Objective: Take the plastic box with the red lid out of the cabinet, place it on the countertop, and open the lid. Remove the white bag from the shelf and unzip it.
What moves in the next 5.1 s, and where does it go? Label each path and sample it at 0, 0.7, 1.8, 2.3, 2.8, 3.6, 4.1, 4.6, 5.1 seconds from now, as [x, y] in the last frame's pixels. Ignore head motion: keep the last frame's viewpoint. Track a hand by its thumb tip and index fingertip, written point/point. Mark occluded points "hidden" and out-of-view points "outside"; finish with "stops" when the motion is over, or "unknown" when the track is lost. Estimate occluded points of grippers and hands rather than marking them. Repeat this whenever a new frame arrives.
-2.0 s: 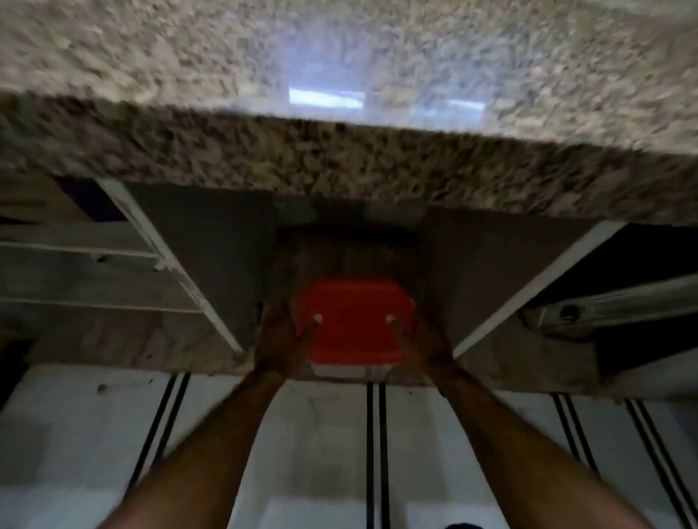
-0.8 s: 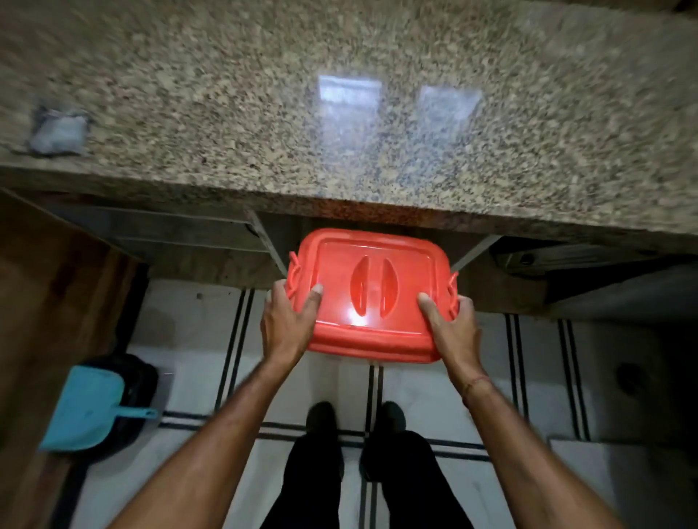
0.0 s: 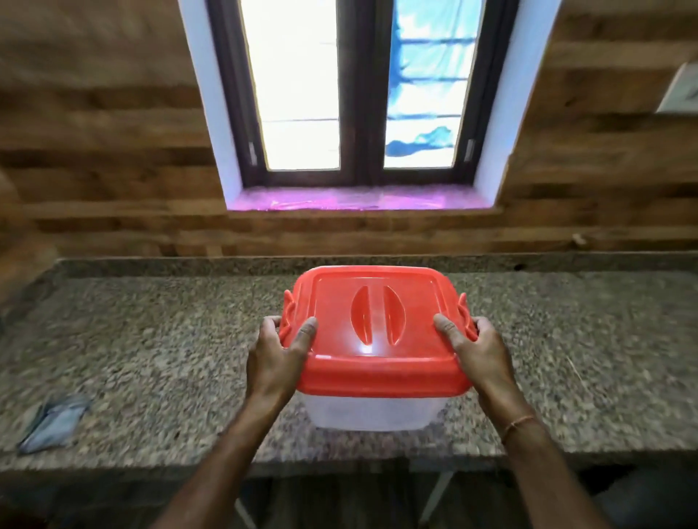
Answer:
clear plastic box: [374, 409] [418, 337] [412, 305] stops
red plastic lid: [377, 325] [412, 287] [409, 295] [406, 287] [426, 263] [542, 317] [519, 345] [521, 349] [530, 344]
left hand: [313, 319]/[292, 320] [362, 267]/[348, 295] [366, 278]/[352, 275] [366, 271]/[334, 264] [382, 241]/[346, 235] [478, 285]/[449, 275] [475, 287]/[450, 278] [477, 282]/[449, 278] [412, 269]/[382, 253]
right hand: [437, 315]/[452, 321] [449, 276]/[470, 270] [467, 297]/[462, 313] [457, 266]/[460, 272] [471, 257]/[487, 248] [588, 313]/[588, 307] [556, 340]/[563, 329] [552, 335]/[563, 323] [457, 257]/[458, 248]

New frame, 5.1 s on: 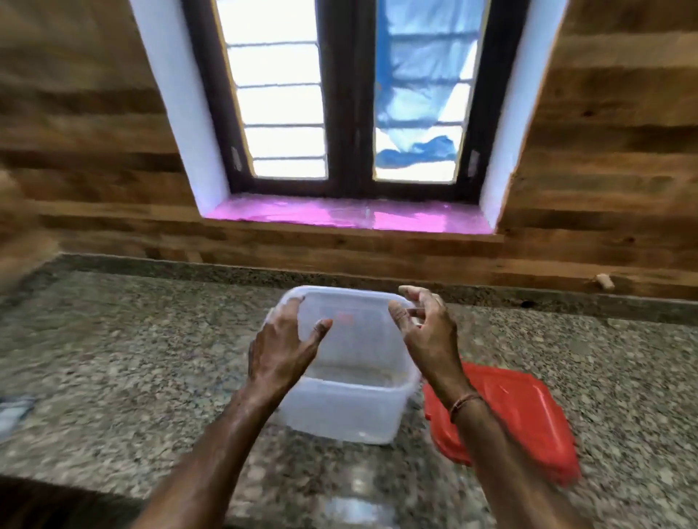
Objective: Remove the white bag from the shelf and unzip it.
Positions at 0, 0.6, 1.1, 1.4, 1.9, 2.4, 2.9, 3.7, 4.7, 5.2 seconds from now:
white zip bag: hidden outside outside outside outside outside outside [175, 353] [166, 378] [154, 369]
left hand: [329, 316]/[304, 291] outside outside outside outside outside outside [105, 321]/[93, 322] [52, 357]/[38, 360] [37, 378]/[42, 373]
right hand: [392, 306]/[399, 293] [35, 200]/[63, 197] outside outside outside outside outside [222, 291]/[213, 295] [79, 374]/[90, 362] [46, 371]/[52, 376]

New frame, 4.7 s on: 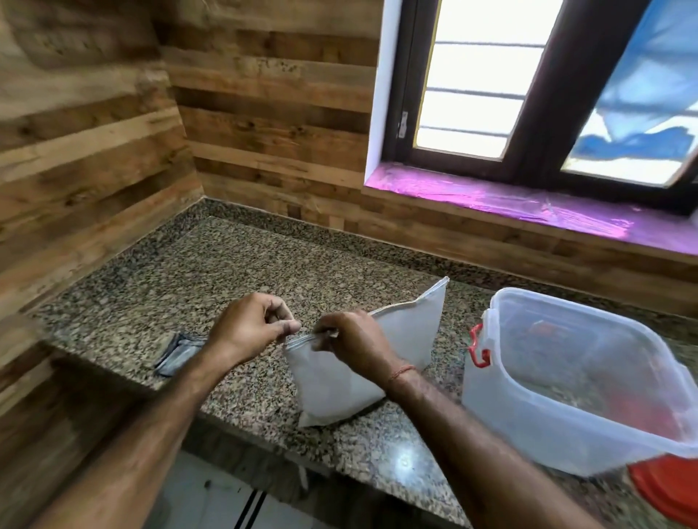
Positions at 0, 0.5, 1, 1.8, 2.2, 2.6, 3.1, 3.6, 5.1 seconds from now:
white zip bag: [371, 360] [373, 353] [354, 367] [357, 367] [346, 358] [344, 354] [337, 360] [338, 361] [343, 374]
left hand: [301, 326]/[290, 328] [279, 343]/[284, 339] [300, 361]/[280, 367] [346, 339]/[322, 339] [331, 331]/[302, 334] [293, 358]/[282, 331] [264, 363]/[262, 359] [266, 368]/[271, 371] [306, 369]/[287, 369]
right hand: [310, 344]/[316, 334] [292, 339]/[297, 345] [365, 311]/[371, 317] [419, 283]/[420, 287] [430, 270]/[428, 276] [421, 271]/[413, 285] [428, 279]/[421, 288] [429, 282]/[423, 296] [398, 327]/[414, 328]

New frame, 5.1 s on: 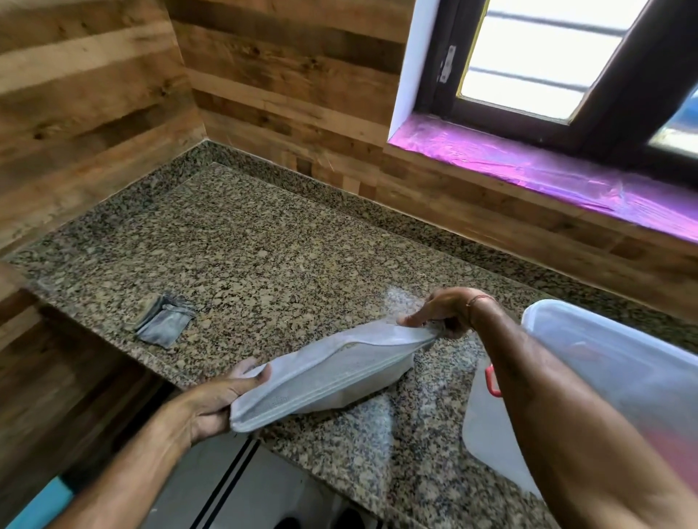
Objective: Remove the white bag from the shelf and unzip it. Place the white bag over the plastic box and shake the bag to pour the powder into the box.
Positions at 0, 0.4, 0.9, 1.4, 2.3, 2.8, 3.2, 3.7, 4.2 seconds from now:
white zip bag: [333, 371] [333, 373] [330, 370] [327, 367] [660, 322] [653, 387] [636, 389] [633, 390] [655, 395]
right hand: [403, 327]/[422, 331] [424, 328]/[409, 327] unknown

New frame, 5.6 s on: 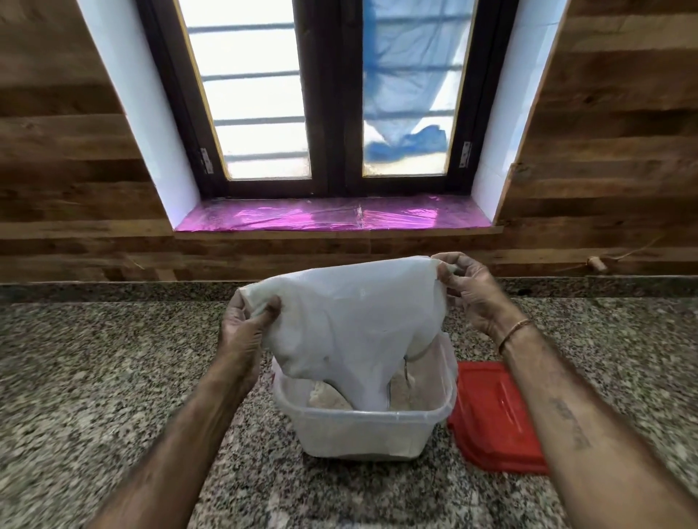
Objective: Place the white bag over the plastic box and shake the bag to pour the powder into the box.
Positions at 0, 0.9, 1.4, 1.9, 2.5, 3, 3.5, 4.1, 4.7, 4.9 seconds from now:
white zip bag: [351, 322] [356, 332] [358, 339] [354, 336] [359, 336] [355, 334] [363, 336] [361, 336] [361, 340] [359, 334]
left hand: [278, 300]/[269, 290] [274, 304]/[277, 306] [381, 258]/[370, 265] [364, 256]/[361, 263] [395, 238]/[387, 243] [378, 252]/[375, 260] [387, 263]/[383, 271] [391, 251]/[389, 247] [379, 263]/[379, 266] [377, 249]/[375, 254]
right hand: [434, 265]/[434, 262] [423, 279]/[427, 282] [376, 256]/[380, 260] [417, 298]/[420, 304] [420, 290]/[420, 304] [409, 281]/[408, 290] [407, 254]/[406, 256] [402, 293]/[408, 299] [412, 273]/[431, 243] [400, 272]/[396, 255]

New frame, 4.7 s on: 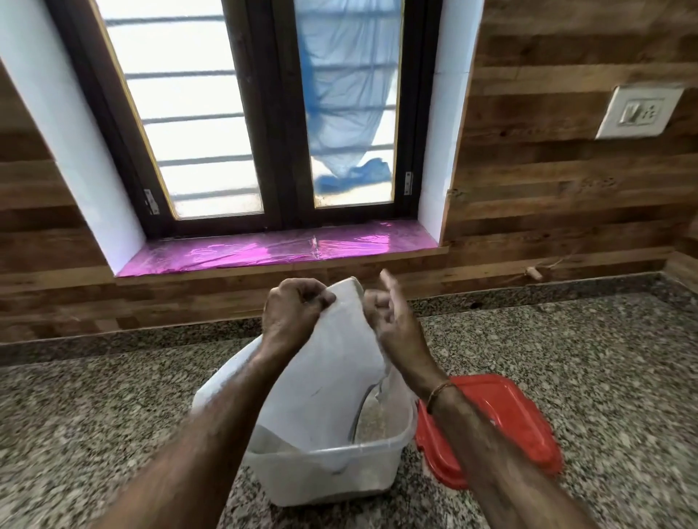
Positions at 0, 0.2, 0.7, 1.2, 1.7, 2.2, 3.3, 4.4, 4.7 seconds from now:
white zip bag: [318, 373] [316, 367] [318, 377] [323, 366] [320, 373] [320, 347] [328, 351] [318, 379] [309, 379]
left hand: [331, 294]/[331, 296] [328, 280]/[326, 285] [345, 311]/[346, 308] [304, 325]/[297, 318] [298, 314]/[289, 313] [271, 323]/[267, 317] [265, 340]/[267, 322] [270, 313]/[277, 278] [259, 294]/[261, 298]
right hand: [362, 300]/[378, 270] [351, 301]/[347, 284] [365, 315]/[376, 320] [365, 305]/[372, 308] [330, 321]/[339, 324] [329, 286]/[339, 297] [335, 288]/[341, 297] [303, 297]/[316, 305] [291, 305]/[301, 311]

